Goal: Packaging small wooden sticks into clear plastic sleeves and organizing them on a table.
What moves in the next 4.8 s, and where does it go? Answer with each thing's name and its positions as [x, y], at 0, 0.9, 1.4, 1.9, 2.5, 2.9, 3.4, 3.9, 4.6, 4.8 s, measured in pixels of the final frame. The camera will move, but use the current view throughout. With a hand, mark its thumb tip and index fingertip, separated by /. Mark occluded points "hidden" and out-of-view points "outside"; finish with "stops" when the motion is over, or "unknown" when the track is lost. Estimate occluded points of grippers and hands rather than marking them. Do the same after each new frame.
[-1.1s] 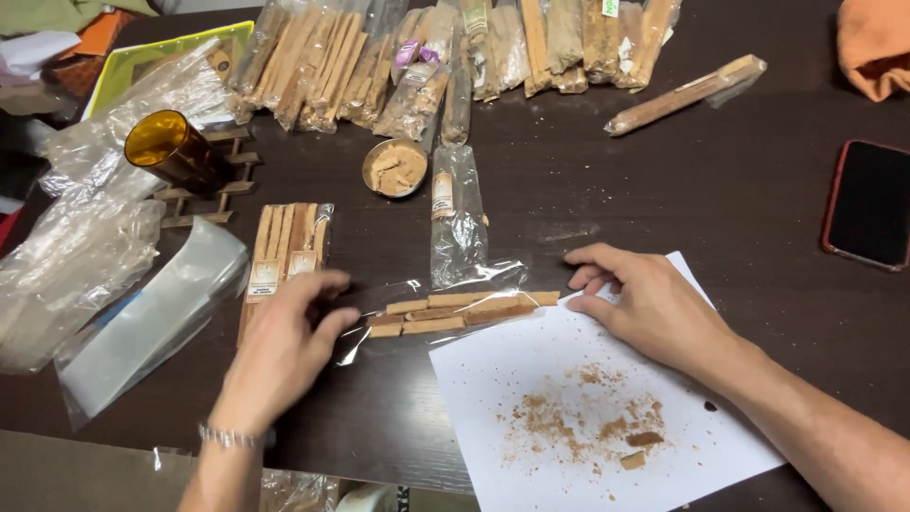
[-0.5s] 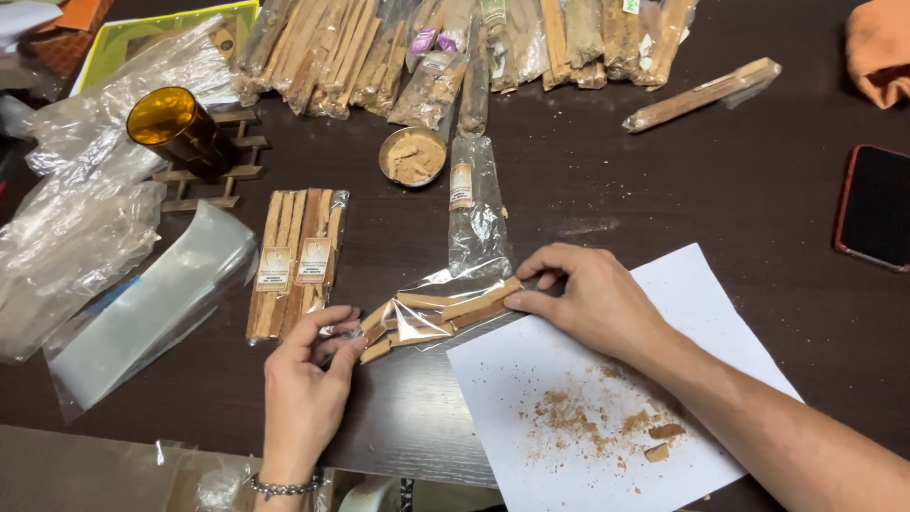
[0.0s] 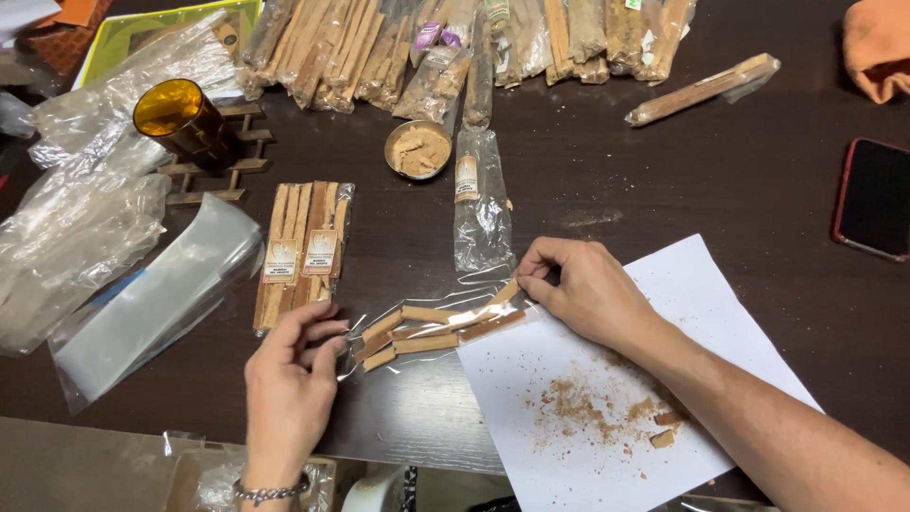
clear plastic sleeve of short wooden sticks: [437, 326] [452, 331] [569, 338] [607, 325] [605, 324] [626, 319] [627, 320] [645, 317] [609, 329] [605, 325]
white paper sheet with wood crumbs: [626, 394] [624, 391] [644, 359] [661, 348] stops
left hand: [336, 341]/[334, 309] [488, 290]/[486, 291] [606, 294]/[599, 311] [675, 281]/[660, 289] [514, 358]/[504, 351] [547, 348]/[558, 325] [612, 351]/[617, 309] [642, 345]/[666, 313] [511, 341]/[505, 333] [508, 346]/[503, 332]
right hand: [521, 278]/[520, 287] [680, 319]/[668, 264] [703, 322]/[706, 280] [695, 301]/[690, 303] [714, 298]/[735, 303] [739, 304]/[746, 297] [710, 330]/[695, 326] [716, 341]/[684, 298] [734, 312]/[718, 319] [727, 308]/[704, 314]

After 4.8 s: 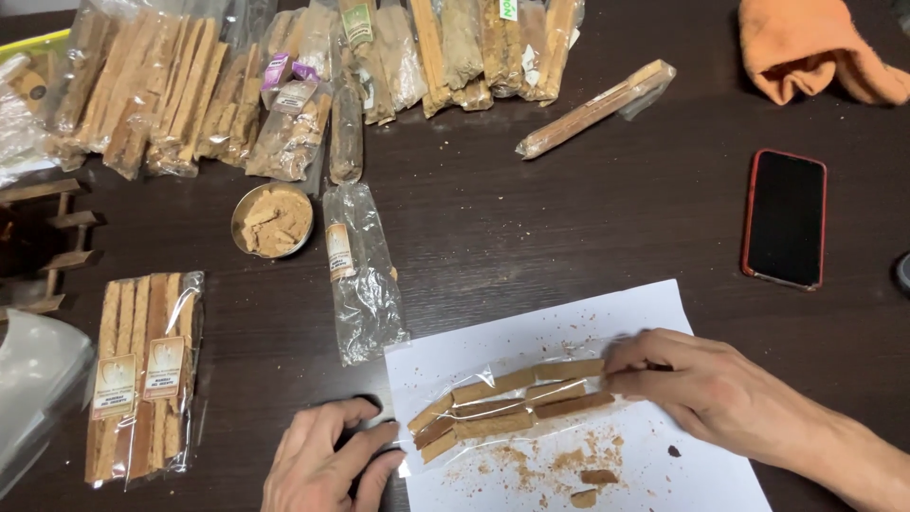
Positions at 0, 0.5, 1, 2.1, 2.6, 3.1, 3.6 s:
clear plastic sleeve of short wooden sticks: [509, 405] [520, 396] [528, 394] [519, 415] [521, 412] [529, 421] [510, 438]
left hand: [401, 449]/[396, 430] [475, 439]/[479, 410] [488, 385]/[518, 373] [460, 475]/[471, 438] [480, 475]/[480, 445] [508, 476]/[499, 434] [421, 481]/[439, 466]
right hand: [632, 383]/[609, 389] [629, 390]/[607, 379] [633, 388]/[614, 384] [622, 402]/[609, 395] [614, 418]/[592, 388] [612, 409]/[595, 387] [608, 423]/[588, 395]

